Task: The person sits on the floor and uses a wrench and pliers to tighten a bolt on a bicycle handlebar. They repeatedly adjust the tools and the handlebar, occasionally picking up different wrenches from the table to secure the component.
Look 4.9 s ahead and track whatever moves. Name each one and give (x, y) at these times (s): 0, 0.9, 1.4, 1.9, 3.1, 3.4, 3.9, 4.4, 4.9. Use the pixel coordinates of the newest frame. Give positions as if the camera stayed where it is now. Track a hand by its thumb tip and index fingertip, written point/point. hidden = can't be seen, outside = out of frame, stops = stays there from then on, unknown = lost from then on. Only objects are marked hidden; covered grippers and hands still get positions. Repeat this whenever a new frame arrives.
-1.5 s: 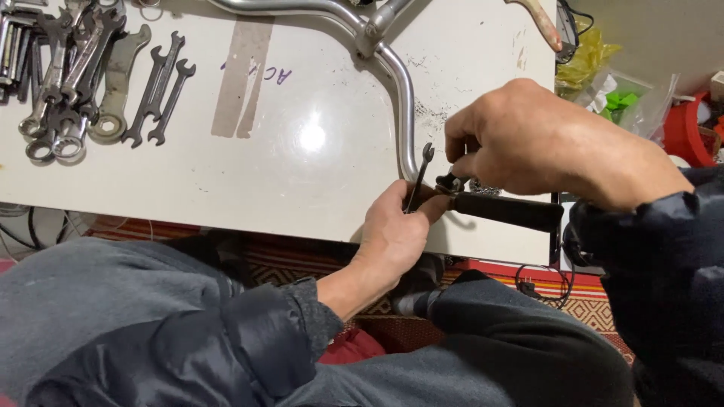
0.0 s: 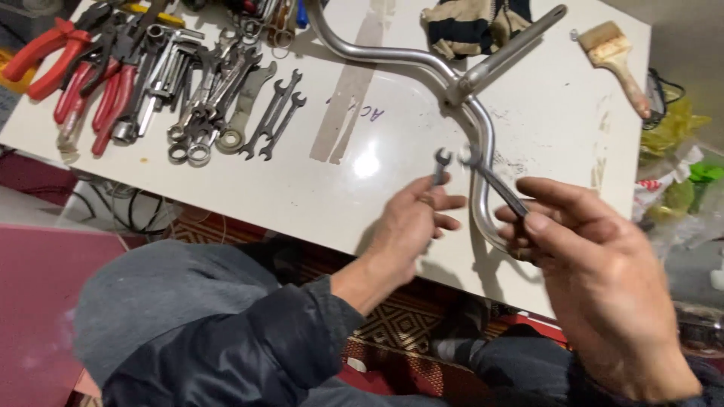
silver bicycle handlebar with black grips: (458, 90) (458, 90) (458, 90) (458, 90) (458, 90) (458, 90) (488, 80) (497, 81) (555, 81)
black open-ended wrench: (500, 189) (576, 212) (571, 226) (576, 235) (723, 169) (667, 246) (681, 274) hidden hidden
grey open-ended wrench: (439, 179) (491, 242) (490, 241) (490, 239) (499, 235) (505, 235) (509, 236) (511, 230) (522, 226)
left hand: (438, 199)/(449, 177) (523, 262)/(516, 253) (520, 260)/(516, 246) (518, 259)/(516, 247) (522, 252)/(525, 247) (532, 251)/(531, 247) (553, 243)/(529, 237) (553, 249)/(537, 244) (563, 248)/(543, 245)
right hand: (540, 219)/(522, 183) (568, 213)/(558, 207) (565, 230)/(555, 231) (575, 247)/(561, 241) (702, 169)/(677, 168) (624, 230)/(624, 230) (639, 283)/(669, 238) (576, 293)/(601, 269) (570, 301)/(601, 278)

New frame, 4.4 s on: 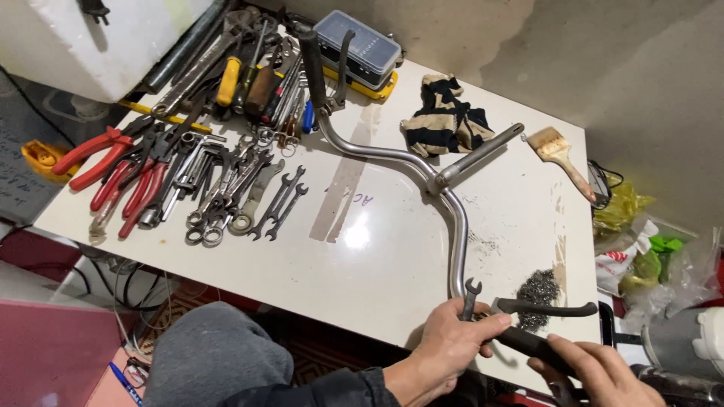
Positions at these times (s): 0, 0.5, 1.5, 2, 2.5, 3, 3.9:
silver bicycle handlebar with black grips: (437, 184) (476, 184) (474, 181) (463, 186) stops
black open-ended wrench: hidden hidden hidden (534, 302) (564, 282) (499, 271) (477, 279)
grey open-ended wrench: (468, 306) (485, 300) (441, 290) (432, 290) (414, 279) (418, 243) (416, 244)
left hand: (504, 321)/(493, 318) (512, 320)/(499, 319) (439, 271)/(440, 281) (466, 293)/(466, 306) (405, 281)/(416, 274) (405, 244)/(408, 233) (408, 240)/(406, 229)
right hand: (544, 365)/(558, 339) (536, 373)/(557, 347) (502, 346)/(505, 290) (515, 312)/(508, 302) (572, 275)/(555, 262) (505, 264)/(498, 259) (481, 289)/(470, 272)

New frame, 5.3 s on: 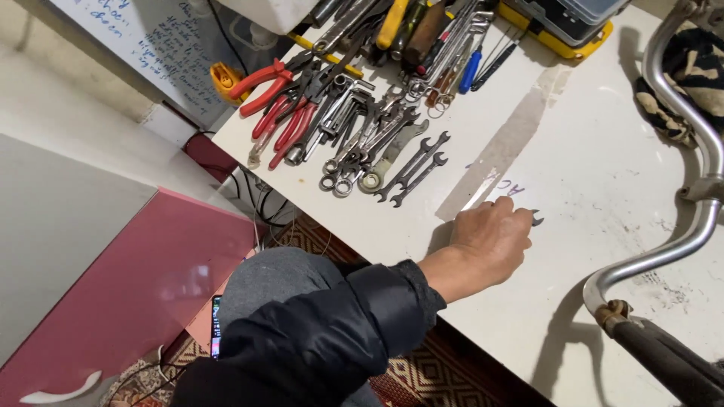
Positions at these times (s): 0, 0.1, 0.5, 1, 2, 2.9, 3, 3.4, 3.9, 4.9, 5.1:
black open-ended wrench: hidden hidden (518, 240) (502, 235) (483, 236) stops
grey open-ended wrench: (515, 230) (544, 247) stops
dark open-ended wrench: (404, 170) (404, 170) (404, 170) (404, 170) (404, 170) (421, 181) (409, 198) (496, 284) (659, 345) outside (723, 300)
left hand: (517, 231)/(511, 229) (502, 206)/(502, 205) (400, 139)/(404, 139) (402, 180)/(404, 186) (396, 190)/(391, 190) (402, 199)/(391, 195) (405, 198)/(393, 193) (522, 282)/(484, 273) (674, 333)/(654, 346) (644, 335)/(641, 333) (643, 336)/(639, 335)

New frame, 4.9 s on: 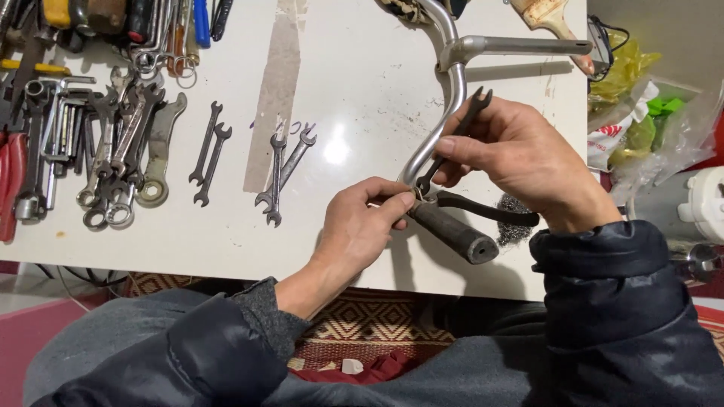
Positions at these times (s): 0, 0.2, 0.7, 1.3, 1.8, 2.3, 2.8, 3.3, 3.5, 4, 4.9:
dark open-ended wrench: (454, 140) (445, 142) (464, 173) (467, 140) (454, 128) (483, 137) (460, 166) (452, 159) (444, 152) (436, 155) (418, 152)
left hand: (406, 203)/(411, 200) (405, 203)/(410, 201) (404, 206)/(410, 204) (412, 189)/(415, 184) (436, 172)/(443, 172) (407, 160)/(414, 167) (403, 202)/(406, 201) (403, 202)/(406, 203) (401, 201)/(405, 206) (401, 200)/(405, 204) (234, 161)/(234, 158)
right hand: (442, 149)/(441, 143) (434, 150)/(432, 145) (451, 189)/(433, 176) (466, 127)/(466, 116) (480, 131)/(484, 90) (459, 151)/(458, 138) (449, 179)/(447, 166) (442, 174)/(435, 156) (437, 167)/(430, 153) (432, 170)/(422, 154) (427, 158)/(407, 152)

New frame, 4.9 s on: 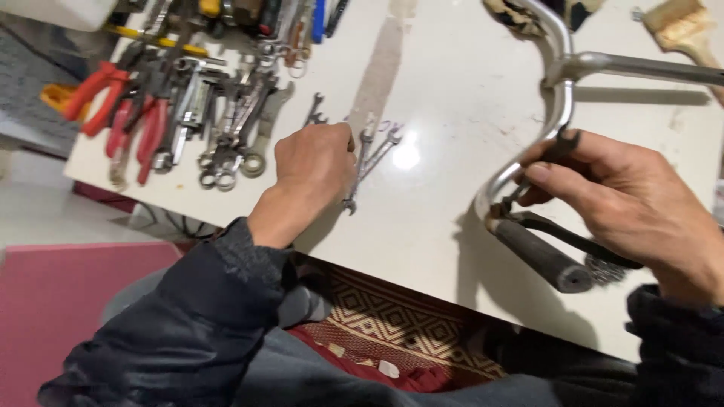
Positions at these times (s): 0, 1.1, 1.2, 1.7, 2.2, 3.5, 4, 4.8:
small dark open-ended wrench: (307, 155) (307, 155) (307, 155) (307, 155) (304, 145) (470, 161) (481, 151) (492, 150)
thin dark open-ended wrench: (312, 113) (312, 113) (312, 113) (270, 112) (287, 125) stops
left hand: (343, 158)/(343, 156) (277, 135)/(269, 132) (272, 134)/(268, 132) (261, 131)/(260, 127) (283, 150)/(276, 147) (473, 164)/(478, 166) (483, 154)/(487, 159) (494, 163)/(492, 169)
right hand: (538, 179)/(515, 169) (537, 176)/(521, 162) (537, 175)/(521, 162) (538, 173)/(525, 159) (535, 175)/(519, 156) stops

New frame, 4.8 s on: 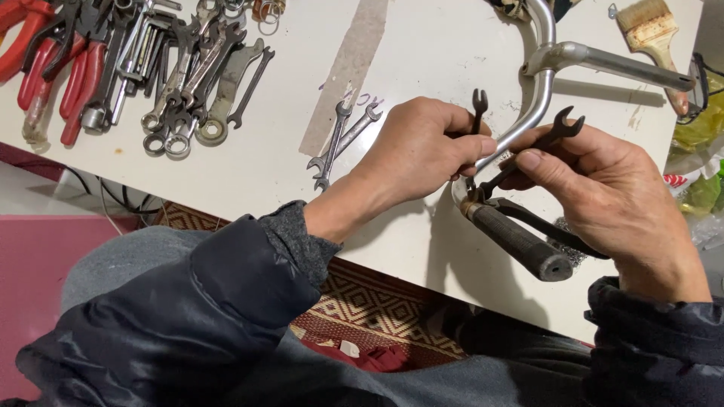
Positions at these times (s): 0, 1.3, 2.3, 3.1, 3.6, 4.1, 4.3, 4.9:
dark open-ended wrench: (527, 155) (533, 153) (549, 165) (541, 169) (547, 172) (558, 178) (550, 173) (542, 169)
small dark open-ended wrench: (475, 138) (499, 131) (531, 123) (506, 149) (505, 149) (498, 148) (494, 149) (512, 142)
left hand: (489, 149)/(484, 155) (502, 128)/(506, 87) (543, 123)/(557, 100) (530, 131)/(528, 122) (535, 132)/(528, 127) (532, 126)/(524, 125) (527, 120)/(521, 120) (552, 128)/(547, 122)
right hand: (525, 164)/(515, 143) (529, 162)/(526, 127) (557, 170)/(565, 149) (568, 151)/(532, 140) (578, 151)/(544, 144) (596, 154)/(550, 155) (576, 151)/(546, 146) (580, 145)/(549, 134)

